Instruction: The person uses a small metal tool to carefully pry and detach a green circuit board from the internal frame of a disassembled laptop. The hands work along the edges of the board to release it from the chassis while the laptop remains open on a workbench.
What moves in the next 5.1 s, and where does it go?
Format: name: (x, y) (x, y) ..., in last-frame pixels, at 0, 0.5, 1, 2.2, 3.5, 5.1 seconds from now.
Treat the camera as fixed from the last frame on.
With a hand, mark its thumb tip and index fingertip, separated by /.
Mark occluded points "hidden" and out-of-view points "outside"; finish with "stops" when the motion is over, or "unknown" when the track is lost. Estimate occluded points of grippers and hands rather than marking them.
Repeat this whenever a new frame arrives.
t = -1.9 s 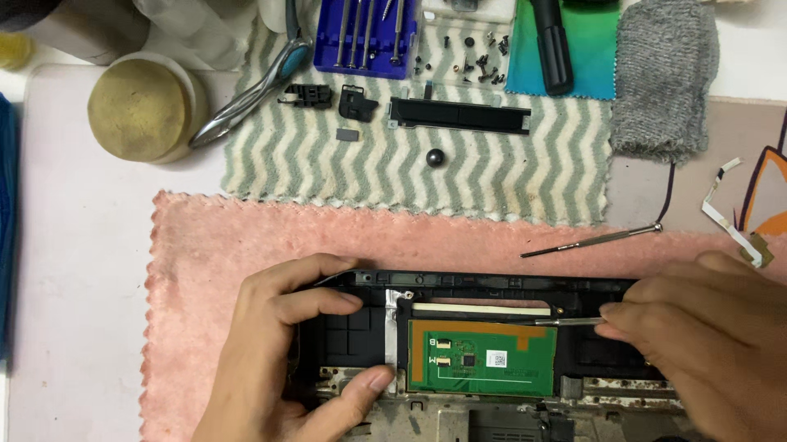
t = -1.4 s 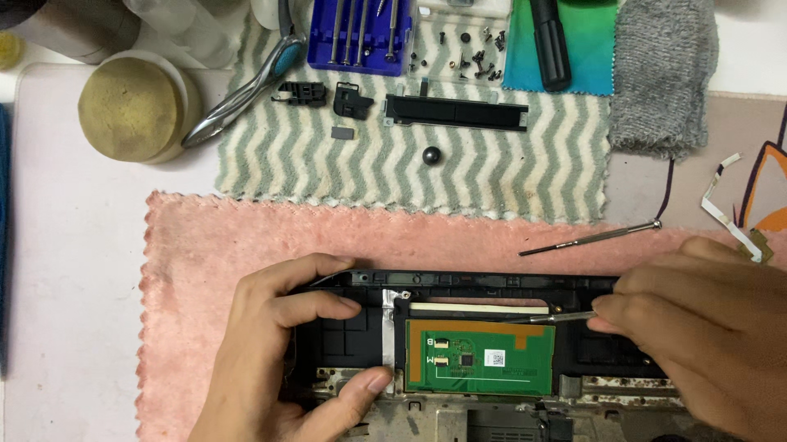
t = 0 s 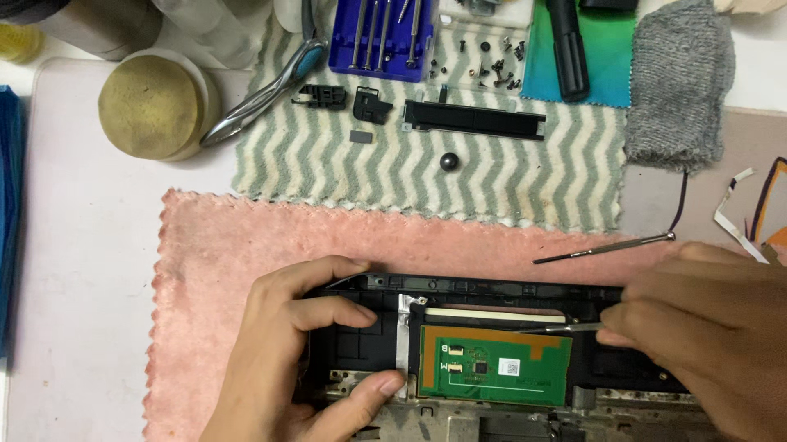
black and metal laptop palmrest frame with green touchpad board: (516, 393) (516, 393) (516, 393) (516, 393) (516, 393) outside
small silver precision screwdriver: (573, 328) (570, 310) (573, 316) (568, 310) (613, 332) (562, 362)
left hand: (395, 385)/(362, 325) (397, 386)/(365, 329) (395, 383)/(363, 329) (386, 395)/(355, 334) (416, 419)/(375, 337) (580, 386)/(553, 340)
right hand: (604, 339)/(607, 341) (590, 303)/(638, 321) (599, 315)/(620, 337) (588, 318)/(615, 315) (648, 341)/(609, 315) outside

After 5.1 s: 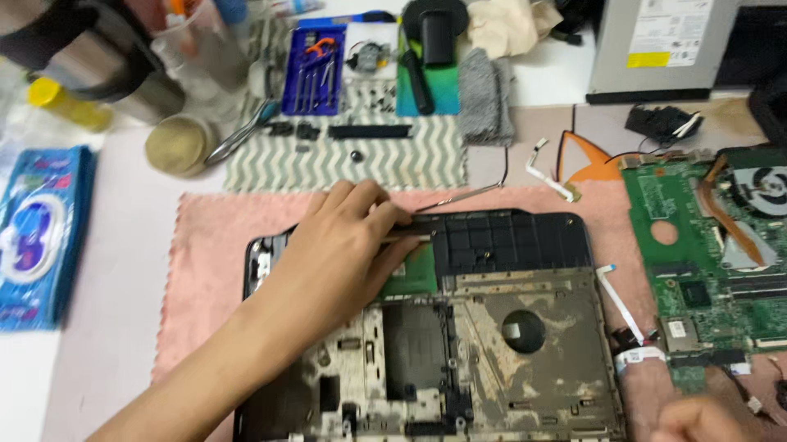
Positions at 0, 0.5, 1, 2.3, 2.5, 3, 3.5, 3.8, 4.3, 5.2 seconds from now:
black and metal laptop palmrest frame with green touchpad board: (424, 338) (433, 366) (450, 297) (432, 340) (435, 345) (436, 345) (428, 344) (425, 342) (427, 329) (432, 340)
small silver precision screwdriver: (408, 237) (419, 248) hidden (556, 432) (555, 441) outside (554, 441) (553, 438) (545, 432) (528, 432)
left hand: (419, 247)/(404, 226) (427, 246)/(419, 248) (242, 273)/(296, 256) outside/(484, 380) outside/(514, 406) outside/(458, 374) outside/(460, 367) outside/(455, 367) outside/(507, 395) outside/(531, 416)

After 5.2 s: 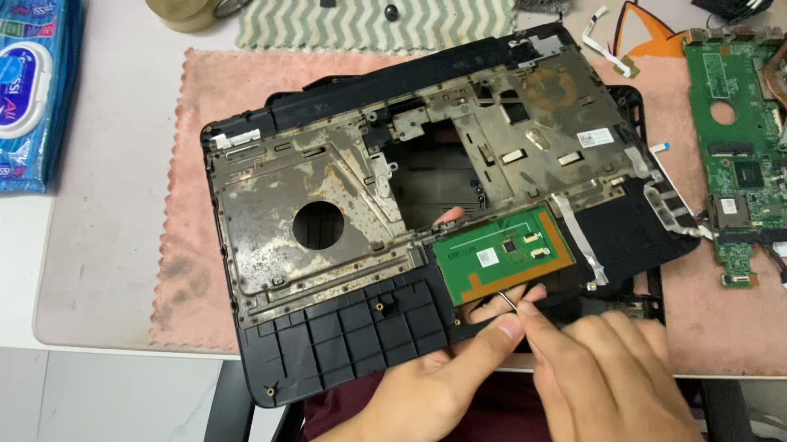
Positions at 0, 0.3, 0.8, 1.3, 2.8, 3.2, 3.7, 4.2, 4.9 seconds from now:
black and metal laptop palmrest frame with green touchpad board: (437, 209) (427, 204) (412, 206) (422, 184) (408, 189) (393, 199) (389, 203) (422, 202) (431, 214)
small silver precision screwdriver: (528, 319) (521, 321) (529, 316) (526, 312) (601, 339) (534, 368) (534, 364) (480, 322) (507, 347)
left hand: (512, 328)/(537, 292) (502, 325)/(524, 284) (490, 316)/(526, 292) (498, 291)/(458, 221) (488, 295)/(529, 285) (478, 359)/(515, 295) (476, 364)/(515, 310) (505, 318)/(528, 272) (519, 338)/(567, 325)
right hand: (546, 351)/(527, 315) (540, 353)/(522, 313) (541, 334)/(526, 312) (535, 309)/(522, 298) (631, 381)/(581, 326) outside/(528, 360) (571, 425)/(563, 352) (480, 389)/(474, 347) (530, 413)/(505, 336)

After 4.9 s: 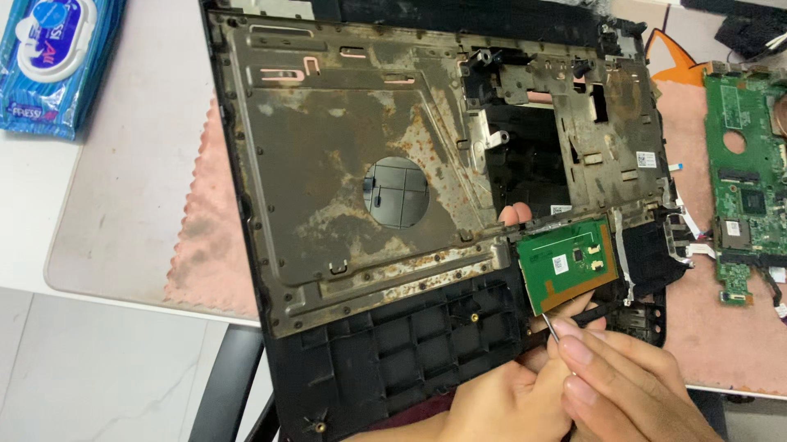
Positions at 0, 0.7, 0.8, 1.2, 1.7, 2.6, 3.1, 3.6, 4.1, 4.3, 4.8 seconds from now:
black and metal laptop palmrest frame with green touchpad board: (492, 203) (503, 187) (496, 187) (501, 197) (531, 193) (540, 176) (505, 177) (541, 157) (554, 163) (554, 163) (542, 167)
small silver precision screwdriver: (568, 360) (577, 347) (567, 345) (576, 363) (647, 376) (644, 364) (653, 360) (626, 342) (616, 338) (616, 340) (595, 330)
left hand: (574, 349)/(590, 333) (577, 326)/(608, 334) (566, 330)/(530, 397) (559, 327)/(553, 288) (620, 396)/(618, 364) (609, 235)/(532, 220) (587, 223)/(513, 219) (561, 200)/(559, 184) (564, 208)/(559, 198) (600, 255)/(621, 203) (614, 305)/(594, 226)
right hand: (589, 424)/(573, 351) (582, 398)/(588, 353) (573, 392)/(593, 333) (578, 434)/(538, 348) (638, 361)/(632, 351) (632, 354)/(615, 346) (635, 350)/(634, 330) (601, 326)/(600, 309) (597, 322)/(589, 311) (597, 326)/(585, 315) (577, 327)/(575, 314)

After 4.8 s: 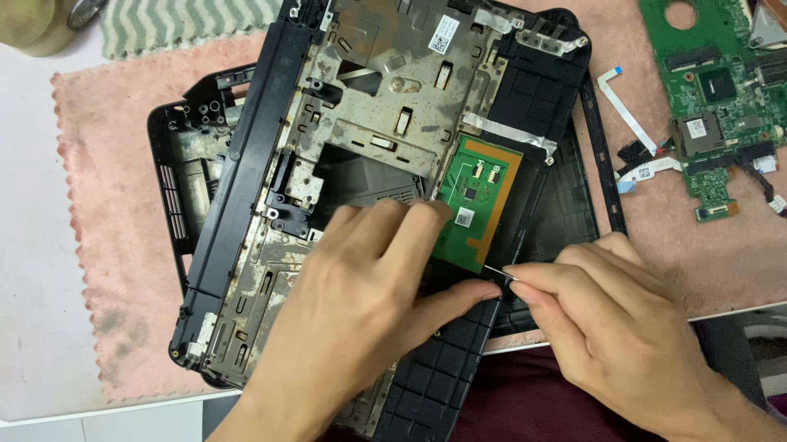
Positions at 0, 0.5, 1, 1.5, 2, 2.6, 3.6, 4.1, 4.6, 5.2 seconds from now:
small silver precision screwdriver: (541, 287) (544, 289) (547, 294) (568, 268) (543, 245) (547, 245) (535, 242) (528, 237) (530, 239) (548, 248)
left hand: (497, 289)/(435, 239) (486, 292)/(435, 257) (461, 266)/(461, 268) (465, 277)/(460, 271) (449, 273)/(463, 274) (447, 268)/(455, 271) (452, 274)/(455, 276) (461, 272)/(456, 275) (454, 268)/(454, 274) (455, 261)/(460, 271)
right hand: (522, 291)/(516, 279) (523, 290)/(518, 283) (517, 291)/(514, 289) (541, 262)/(537, 257) (529, 248)/(537, 262) (524, 254)/(533, 247) (511, 252)/(552, 273) (510, 253)/(536, 269) (511, 250)/(554, 274) (526, 280)/(535, 219)

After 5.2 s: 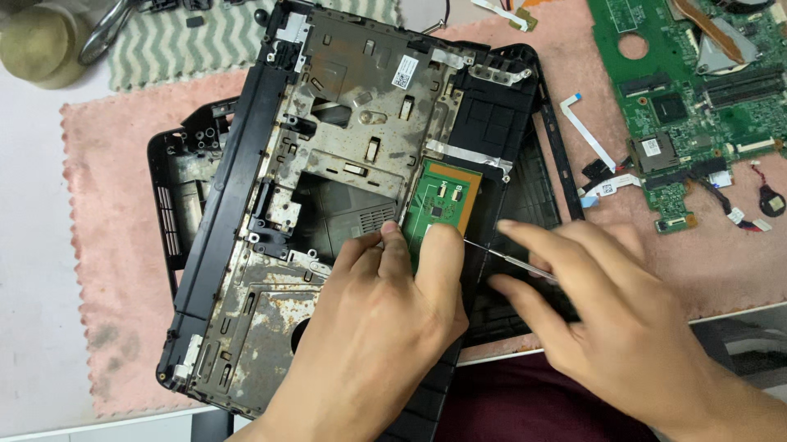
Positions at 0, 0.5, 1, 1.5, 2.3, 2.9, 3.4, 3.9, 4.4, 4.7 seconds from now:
black and metal laptop palmrest frame with green touchpad board: (354, 231) (356, 230) (358, 230) (391, 246) (416, 234) stops
small silver precision screwdriver: (514, 262) (497, 301) (499, 301) (551, 273) (550, 262) (552, 272) (541, 255) (545, 268) (546, 268) (550, 262)
left hand: (428, 274)/(431, 284) (428, 273)/(431, 282) (424, 265)/(439, 284) (468, 250)/(485, 255) (507, 262)/(486, 270) (510, 264)/(484, 269) (497, 245)/(484, 268) (505, 253)/(481, 261) (511, 254)/(489, 273) (509, 251)/(488, 275)
right hand: (496, 292)/(500, 235) (494, 319)/(493, 298) (489, 304)/(496, 293) (549, 273)/(543, 256) (547, 307)/(550, 275) (556, 300)/(546, 271) (537, 280)/(541, 242) (554, 290)/(543, 260) (550, 292)/(544, 255) (562, 287)/(538, 248)

